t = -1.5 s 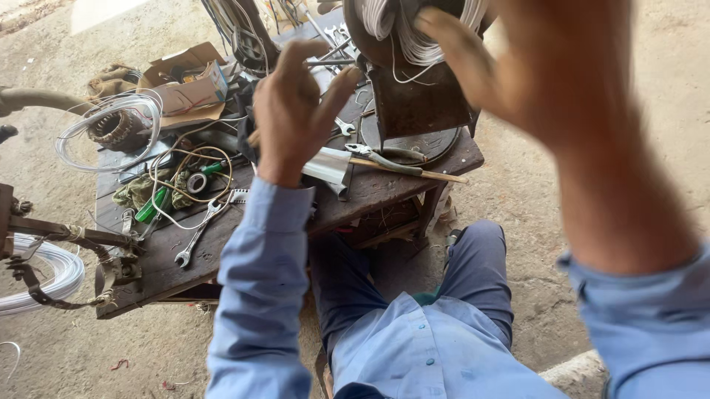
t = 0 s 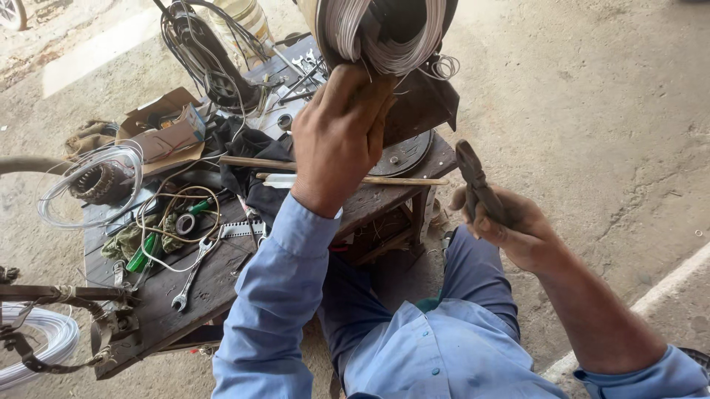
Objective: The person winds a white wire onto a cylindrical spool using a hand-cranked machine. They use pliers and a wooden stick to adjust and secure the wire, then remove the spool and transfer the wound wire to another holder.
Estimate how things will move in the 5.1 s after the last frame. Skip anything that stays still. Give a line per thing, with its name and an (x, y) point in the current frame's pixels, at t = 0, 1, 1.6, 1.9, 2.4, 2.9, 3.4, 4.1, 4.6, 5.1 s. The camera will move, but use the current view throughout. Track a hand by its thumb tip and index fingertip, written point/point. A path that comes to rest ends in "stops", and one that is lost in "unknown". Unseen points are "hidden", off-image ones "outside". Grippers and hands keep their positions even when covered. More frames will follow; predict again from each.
metal pliers: (477, 188) (436, 23) hidden hidden hidden hidden hidden (454, 62) (484, 60) (468, 77)
left hand: (386, 101)/(390, 80) (406, 100)/(424, 51) (409, 110)/(398, 88) (396, 99)/(353, 64) (405, 92)/outside (396, 94)/outside (407, 85)/outside (415, 96)/outside (379, 57)/outside (368, 69)/outside
right hand: (478, 227)/(468, 218) (467, 30)/(500, 14) (472, 50)/(487, 24) (478, 44)/(495, 22) (505, 39)/(527, 27) (518, 42)/(540, 41) (519, 42)/(541, 51) (559, 47)/(577, 54) (538, 85)/(557, 75) (536, 100)/(544, 79)

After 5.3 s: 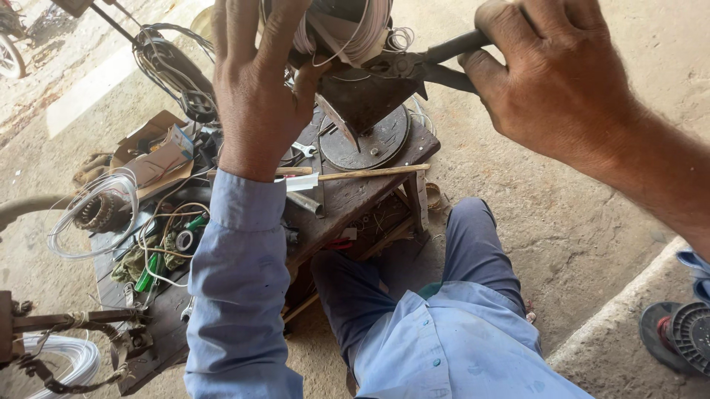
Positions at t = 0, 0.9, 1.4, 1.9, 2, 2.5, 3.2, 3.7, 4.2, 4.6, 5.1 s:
metal pliers: (422, 65) (453, 183) (419, 146) (390, 151) (387, 151) (377, 155) stops
thin metal rod: hidden hidden hidden hidden hidden (225, 210) (434, 93) (401, 74) (373, 73) (359, 64) (357, 64)
cylindrical motor housing with white wire coils: (336, 28) (343, 67) hidden hidden hidden (384, 48) (336, 24) (326, 18) (327, 15) (335, 16) (340, 11)
left hand: (315, 66)/outside (321, 97)/(289, 64) (198, 236)/(191, 235) (263, 243)/(254, 248) (264, 239)/(254, 244) (224, 245)/(224, 246) (347, 126)/(321, 103) (292, 77)/(279, 76) (365, 125)/(347, 116) (363, 118)/(343, 99) (365, 120)/(346, 112)
right hand: (476, 70)/(498, 56) (486, 206)/(498, 189) (430, 166)/(435, 150) (399, 169)/(403, 146) (404, 169)/(405, 149) (401, 180)/(402, 170) (475, 109)/(488, 94) (441, 101)/(462, 89) (395, 100)/(413, 95) (369, 90)/(388, 81) (368, 83)/(384, 75)

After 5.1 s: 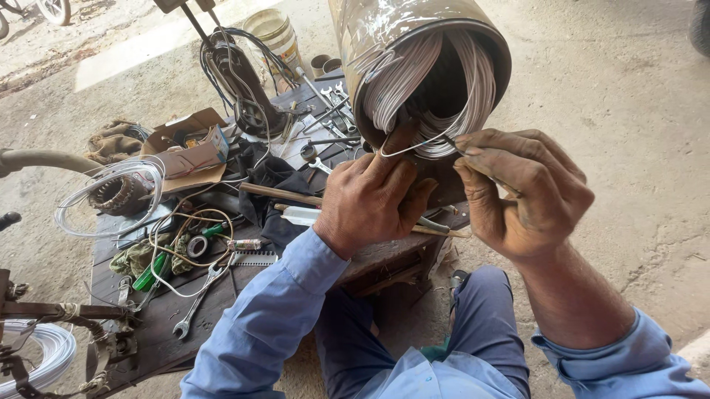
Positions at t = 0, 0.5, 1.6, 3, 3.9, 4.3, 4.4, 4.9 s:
metal pliers: (434, 219) (434, 219) hidden (422, 196) (434, 199) (496, 196) (524, 204) (679, 314)
thick wooden stick: (282, 194) (282, 194) (282, 194) (299, 186) (262, 167) (414, 297) (453, 330) (508, 300)
thin metal rod: (450, 142) hidden hidden hidden hidden (231, 293) stops
cylindrical motor housing with white wire coils: (428, 72) (427, 69) (428, 103) (413, 150) stops
left hand: (427, 184)/(409, 171) (420, 184)/(410, 176) (409, 191)/(404, 180) (316, 194)/(323, 186) (276, 167)/(277, 157) (452, 343)/(444, 319) (507, 395)/(477, 354) (592, 376)/(551, 313)
right hand: (456, 162)/(477, 161) (425, 165)/(435, 165) (417, 130)/(422, 119) (417, 203)/(436, 198) (422, 209)/(443, 202) (499, 216)/(502, 225) (534, 227)/(524, 233) (597, 343)/(615, 320)

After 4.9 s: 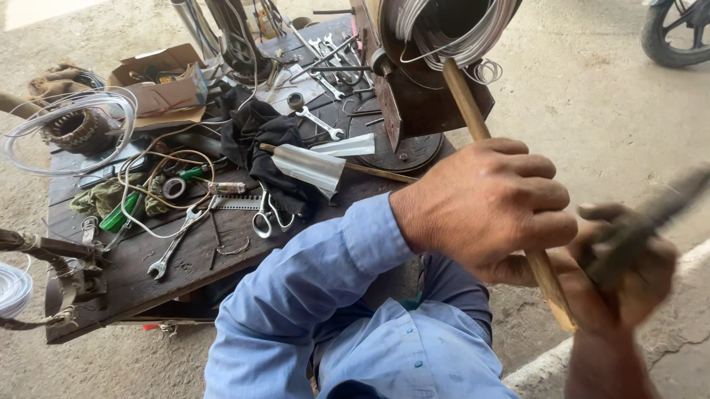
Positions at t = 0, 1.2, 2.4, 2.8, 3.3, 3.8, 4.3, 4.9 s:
metal pliers: (638, 229) (615, 361) (557, 310) (516, 261) (514, 257) (430, 235) (388, 152) hidden
thick wooden stick: (510, 196) (490, 174) (471, 146) (463, 147) (457, 146) (324, 218) (263, 160) (265, 159)
cylindrical motor housing with white wire coils: (446, 24) (446, 24) (446, 24) (446, 24) (446, 24) (446, 24) (446, 24) (434, 14)
left hand: (567, 277)/(535, 229) (561, 224)/(527, 201) (529, 184)/(495, 173) (518, 170)/(480, 164) (503, 157)/(460, 155) (373, 232)/(338, 233) (301, 148)/(294, 125) (456, 88)/(442, 42)
right hand: (568, 260)/(584, 242) (552, 293)/(600, 270) (522, 294)/(564, 266) (502, 271)/(520, 270) (492, 270)/(502, 265) (439, 248)/(439, 225) (398, 156)/(398, 136) (483, 51)/(465, 30)

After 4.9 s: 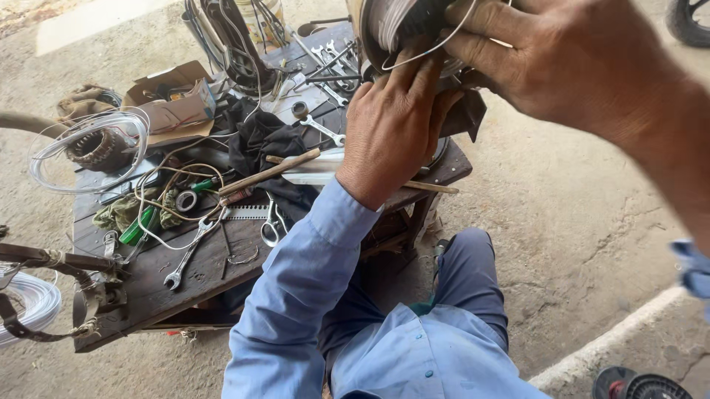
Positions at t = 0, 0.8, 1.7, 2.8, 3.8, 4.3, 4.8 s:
cylindrical motor housing with white wire coils: (413, 28) (425, 25) (431, 25) (433, 29) (440, 20) (443, 15) outside
left hand: (452, 93)/(436, 48) (459, 79)/(441, 55) (446, 111)/(437, 58) (465, 117)/(466, 61) (452, 130)/(452, 112) (442, 85)/(444, 47) (448, 81)/(442, 64)
right hand: (477, 54)/(457, 35) (479, 34)/(465, 21) (476, 64)/outside (483, 8)/outside unknown

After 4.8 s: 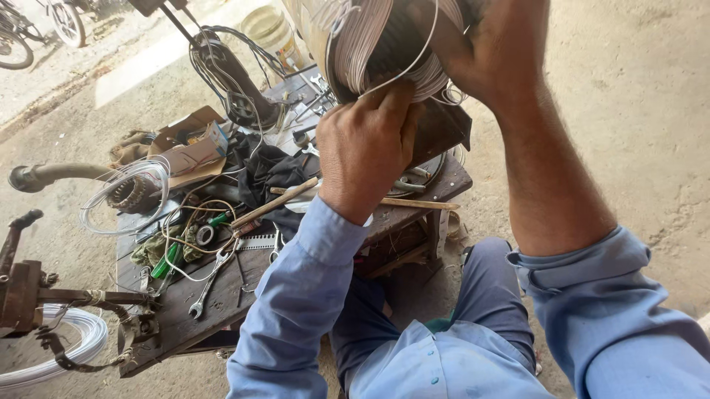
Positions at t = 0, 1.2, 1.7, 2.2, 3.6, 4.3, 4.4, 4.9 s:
cylindrical motor housing with white wire coils: (385, 47) (386, 47) (386, 49) (385, 50) (377, 51) (369, 58) (371, 56) (362, 55)
rusty metal swivel stand: (436, 131) (436, 131) (436, 131) (436, 131) (436, 131) (436, 131) (436, 131) (397, 148)
left hand: (418, 109)/(409, 94) (384, 117)/(385, 93) (411, 120)/(407, 79) (399, 127)/(412, 101) (371, 135)/(378, 114) (349, 65)/outside (342, 74)/outside (329, 106)/(250, 10)
right hand: (426, 16)/outside (436, 80)/(460, 55) (428, 92)/(461, 52) (426, 96)/(463, 55) (411, 107)/(425, 65) (418, 101)/(426, 80) (411, 119)/(423, 87) (409, 141)/(427, 103)

